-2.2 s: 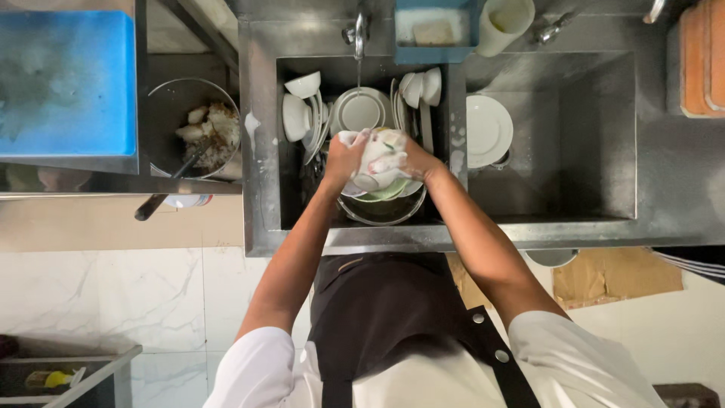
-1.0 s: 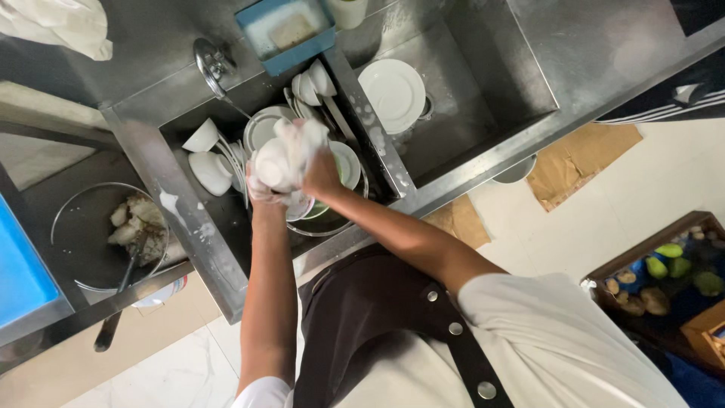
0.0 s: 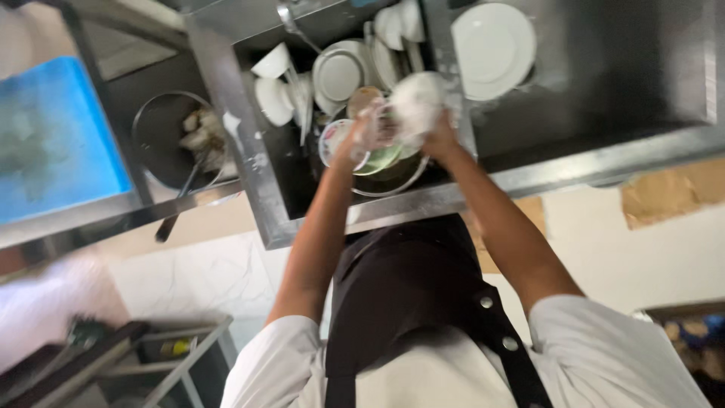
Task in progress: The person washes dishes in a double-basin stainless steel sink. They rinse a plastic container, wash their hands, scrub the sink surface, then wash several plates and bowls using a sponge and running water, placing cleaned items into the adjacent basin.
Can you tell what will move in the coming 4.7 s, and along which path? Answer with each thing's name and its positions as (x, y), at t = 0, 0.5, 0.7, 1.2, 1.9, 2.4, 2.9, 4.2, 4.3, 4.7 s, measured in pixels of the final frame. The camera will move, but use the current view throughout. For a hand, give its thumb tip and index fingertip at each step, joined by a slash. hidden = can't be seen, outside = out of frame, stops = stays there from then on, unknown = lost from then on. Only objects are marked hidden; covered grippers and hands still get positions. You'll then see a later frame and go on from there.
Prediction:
small white cup: (417, 100) (496, 134) (495, 122) (481, 139) stops
white bowl with floral pattern: (340, 144) (341, 141) (341, 136) (354, 136) (350, 132) (349, 130) (341, 104) (353, 107) (364, 117) (352, 115)
soapy green sponge: hidden hidden hidden (358, 154) (357, 147) (358, 120) (348, 133) (359, 142) (357, 113) (394, 114)
left hand: (370, 103)/(384, 108) (329, 153)/(316, 146) (324, 151)/(313, 139) (337, 135)/(342, 127) (337, 117)/(344, 111) (327, 119)/(339, 114) (328, 111)/(320, 97) (346, 108)/(350, 101) (346, 113)/(354, 109) (311, 107)/(325, 94)
right hand: (414, 118)/(414, 107) (490, 135)/(493, 128) (491, 118)/(497, 110) (355, 174)/(346, 157) (343, 158)/(336, 142) (339, 146)/(335, 129) (345, 149)/(341, 138) (359, 116)/(367, 99) (342, 106)/(348, 82) (369, 122)/(373, 109)

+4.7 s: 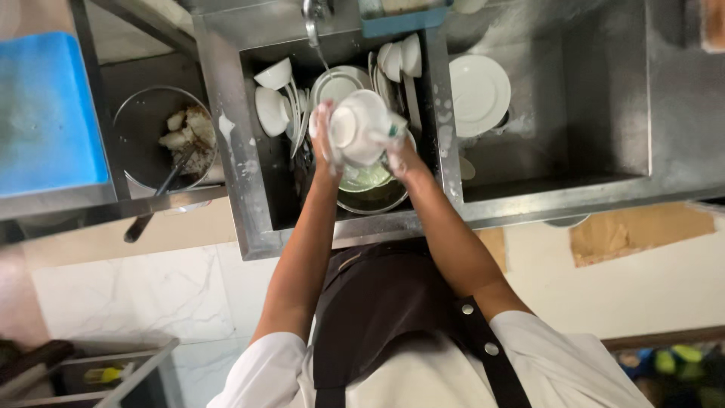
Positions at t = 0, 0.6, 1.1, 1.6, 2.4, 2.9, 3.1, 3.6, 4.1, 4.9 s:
white bowl with floral pattern: (359, 127) (483, 138) (505, 164) stops
small white sauce cup: hidden (358, 119) (351, 118) (332, 101) (327, 91) (335, 120) (327, 132) (341, 129) (333, 132) (333, 138)
soapy green sponge: (393, 131) (476, 144) (467, 121) (344, 97) (334, 85) (347, 106) (335, 137) (354, 117) (370, 104) (363, 113)
left hand: (322, 115)/(333, 105) (380, 128)/(369, 121) (337, 118)/(335, 121) (321, 94)/(325, 90) (312, 71)/(327, 68) (316, 96)/(335, 96) (321, 98)/(341, 108) (323, 105)/(337, 96) (318, 113)/(332, 109) (312, 109)/(324, 107)
right hand: (370, 136)/(373, 126) (463, 147)/(475, 136) (449, 122)/(458, 115) (331, 95)/(339, 87) (319, 85)/(323, 81) (321, 137)/(317, 127) (327, 147)/(326, 135) (324, 134)/(324, 117) (348, 130)/(342, 108) (345, 126)/(341, 110)

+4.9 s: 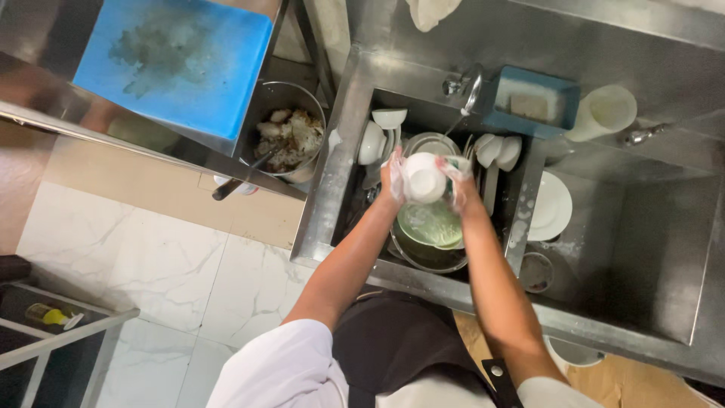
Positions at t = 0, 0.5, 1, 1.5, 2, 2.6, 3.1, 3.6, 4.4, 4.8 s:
small white sauce cup: (423, 178) (430, 176) (415, 172) (408, 179) (441, 157) (553, 250) (538, 253) (542, 267) stops
small shallow white bowl: (436, 145) (436, 145) (436, 145) (436, 145) (436, 145) (436, 145) (416, 139) (408, 131) (432, 173) (428, 173)
soapy green sponge: (454, 169) (421, 190) (415, 188) (422, 172) (434, 178) (562, 243) (548, 254) (420, 121) (423, 189) (422, 194)
left hand: (402, 150)/(411, 153) (421, 153)/(431, 159) (398, 148)/(420, 162) (396, 164)/(402, 169) (421, 139)/(429, 135) (435, 116)/(429, 117) (415, 142)/(404, 141) (389, 111)/(390, 110) (418, 156)/(431, 168) (418, 153)/(430, 164)
right hand: (435, 173)/(435, 160) (412, 198)/(411, 178) (403, 192)/(407, 180) (404, 176)/(412, 167) (416, 181)/(429, 162) (550, 231)/(565, 239) (542, 242)/(548, 245) (404, 121)/(415, 106) (405, 187)/(412, 180) (407, 189)/(414, 176)

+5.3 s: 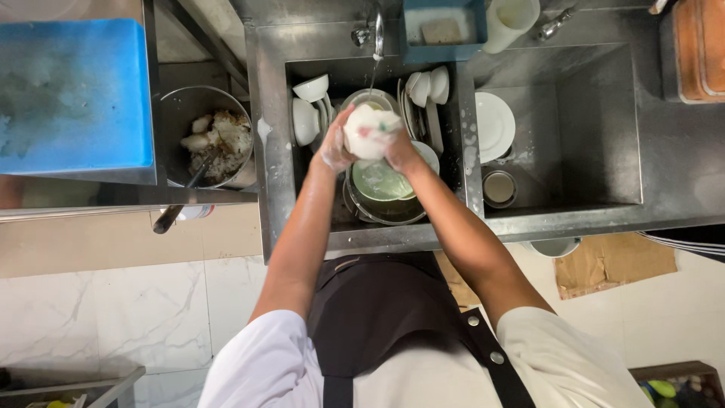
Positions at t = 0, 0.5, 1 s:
right hand: (363, 131)/(363, 122) (359, 120)/(360, 104) (369, 117)/(380, 99)

